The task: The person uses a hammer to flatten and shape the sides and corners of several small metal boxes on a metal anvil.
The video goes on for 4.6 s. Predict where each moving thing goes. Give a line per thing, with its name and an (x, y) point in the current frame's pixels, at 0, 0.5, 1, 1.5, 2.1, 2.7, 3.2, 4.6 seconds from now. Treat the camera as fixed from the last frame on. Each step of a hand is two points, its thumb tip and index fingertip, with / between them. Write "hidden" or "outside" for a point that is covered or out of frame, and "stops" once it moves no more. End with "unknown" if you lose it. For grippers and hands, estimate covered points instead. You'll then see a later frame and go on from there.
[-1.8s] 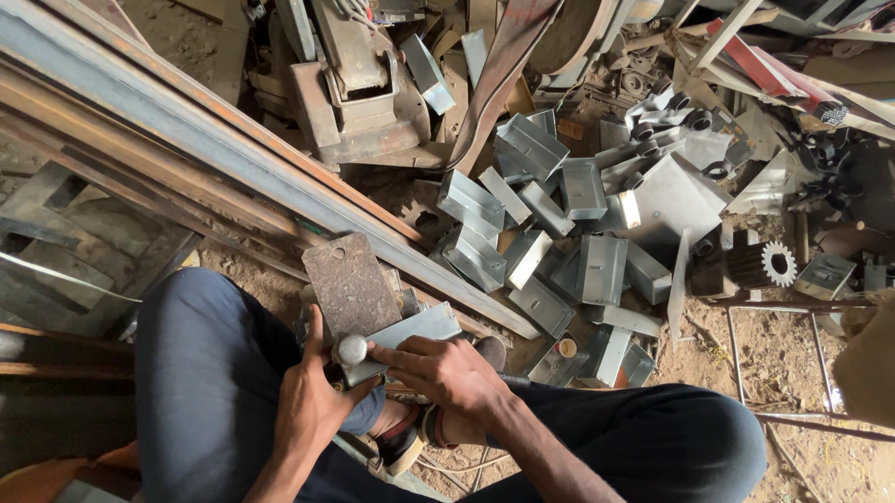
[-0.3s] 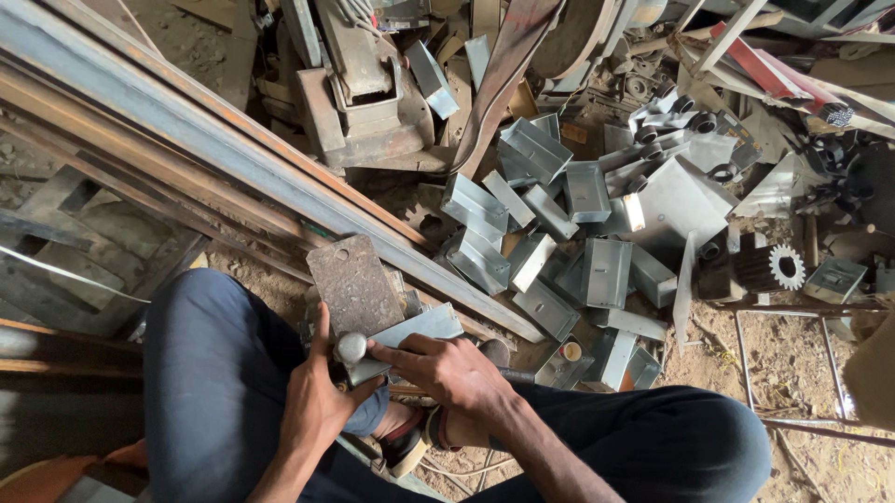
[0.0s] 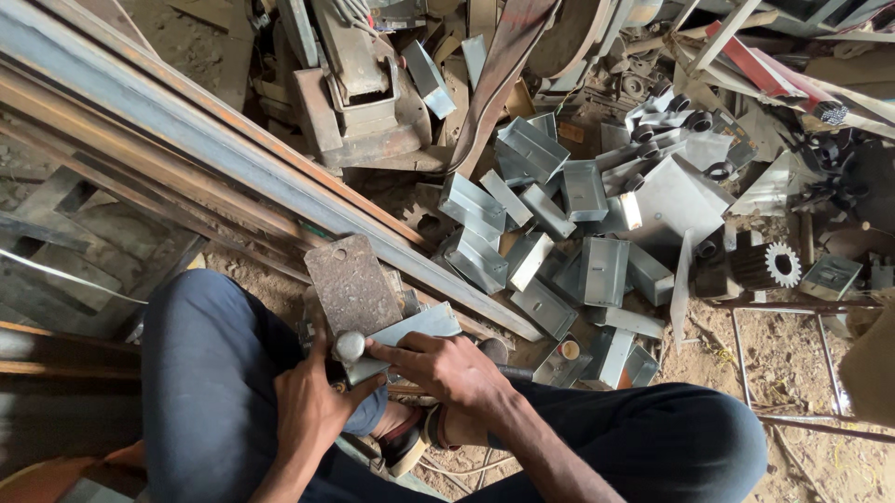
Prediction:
left hand: (383, 377)/(329, 316) (383, 378)/(349, 347) stops

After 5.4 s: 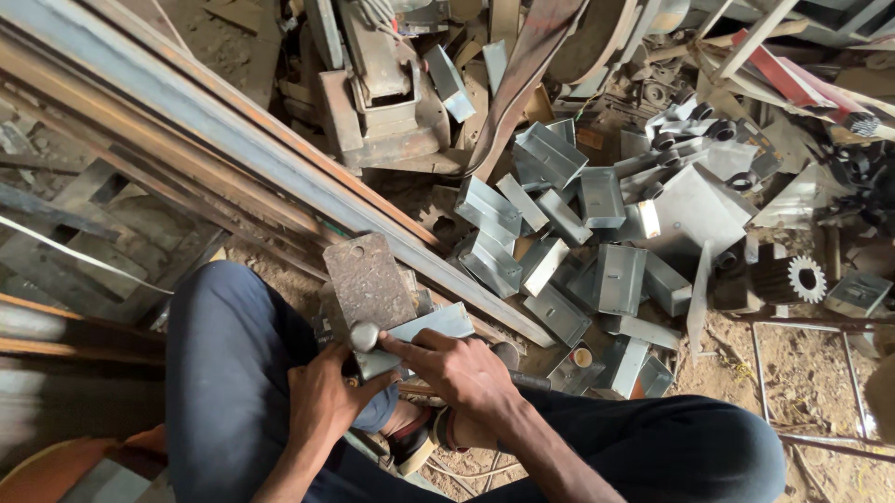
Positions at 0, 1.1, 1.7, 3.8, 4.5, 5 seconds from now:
ball-peen hammer with black handle: (401, 349) (408, 344) (419, 332) (398, 351) (397, 363) (415, 349)
small galvanized metal box: (413, 338) (408, 336) (407, 334) (409, 341) (383, 356) (371, 360)
left hand: (397, 375)/(364, 343) (394, 374)/(357, 349) (398, 367)/(359, 340) (382, 349)/(330, 273) (362, 388)/(300, 309) (362, 392)/(294, 310)
right hand: (416, 367)/(382, 336) (418, 370)/(389, 332) (430, 348)/(400, 316) (426, 376)/(383, 341) (415, 380)/(380, 348) (418, 365)/(396, 335)

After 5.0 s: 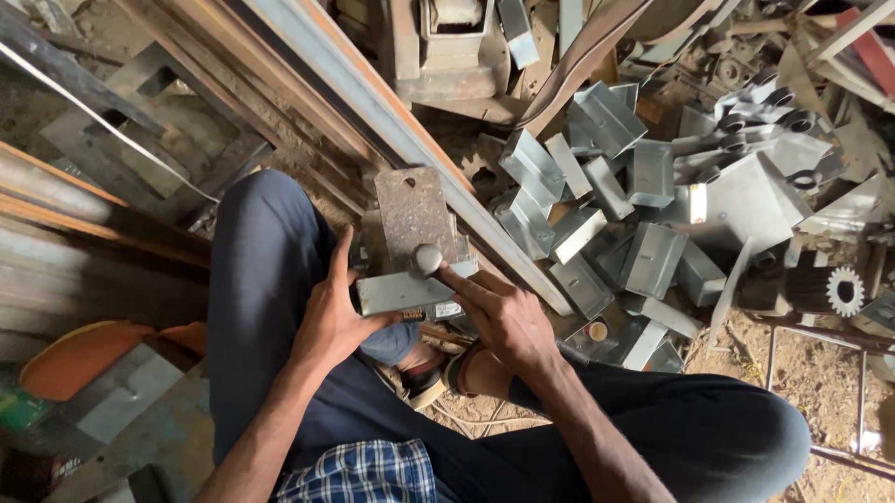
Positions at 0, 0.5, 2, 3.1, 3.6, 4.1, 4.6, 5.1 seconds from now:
ball-peen hammer with black handle: (459, 284) (494, 276) (567, 283) (571, 284) (537, 289) (585, 281) (569, 284) (549, 267)
small galvanized metal box: (411, 288) (401, 291) (465, 306) (479, 309) (527, 418) (446, 319) (439, 289) (412, 272)
left hand: (396, 317)/(344, 224) (378, 317)/(360, 260) (408, 338)/(397, 357) (410, 248)/(446, 230) (514, 402)/(543, 418) (453, 333)/(477, 305) (430, 300)/(459, 267) (408, 287)/(401, 242)
right hand: (458, 300)/(442, 266) (487, 291)/(480, 258) (573, 263)/(545, 281) (555, 277)/(542, 269) (564, 304)/(514, 280) (579, 251)/(561, 264) (562, 251)/(544, 263) (541, 260)/(538, 249)

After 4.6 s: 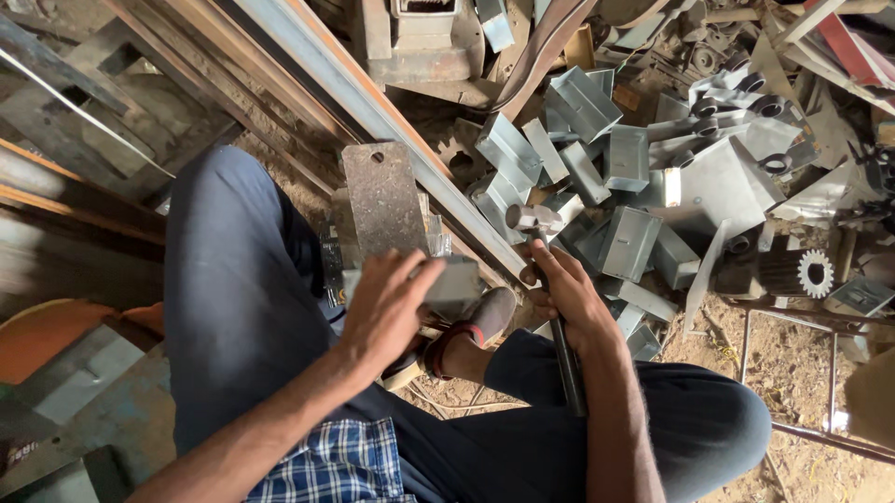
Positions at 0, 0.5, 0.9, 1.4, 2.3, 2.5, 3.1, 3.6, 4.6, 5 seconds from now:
ball-peen hammer with black handle: (547, 277) (527, 260) (476, 262) (462, 267) (462, 265) (486, 259) (462, 265) (446, 267) stops
small galvanized metal box: (417, 284) (388, 266) (383, 270) (384, 270) (378, 274) (380, 271) (378, 274) (378, 272) (375, 271) (372, 276)
left hand: (407, 295)/(436, 261) (384, 282)/(376, 236) (371, 302)/(359, 270) (373, 298)/(361, 268) (354, 304)/(342, 258) (356, 302)/(342, 253) (353, 301)/(327, 253) (354, 294)/(327, 241) (351, 292)/(334, 253) (349, 295)/(332, 265)
right hand: (539, 243)/(522, 257) (518, 253)/(515, 242) (461, 269)/(466, 234) (446, 274)/(446, 237) (450, 273)/(450, 231) (470, 265)/(482, 239) (450, 274)/(457, 252) (436, 281)/(440, 259) (438, 279)/(432, 248) (439, 282)/(431, 251)

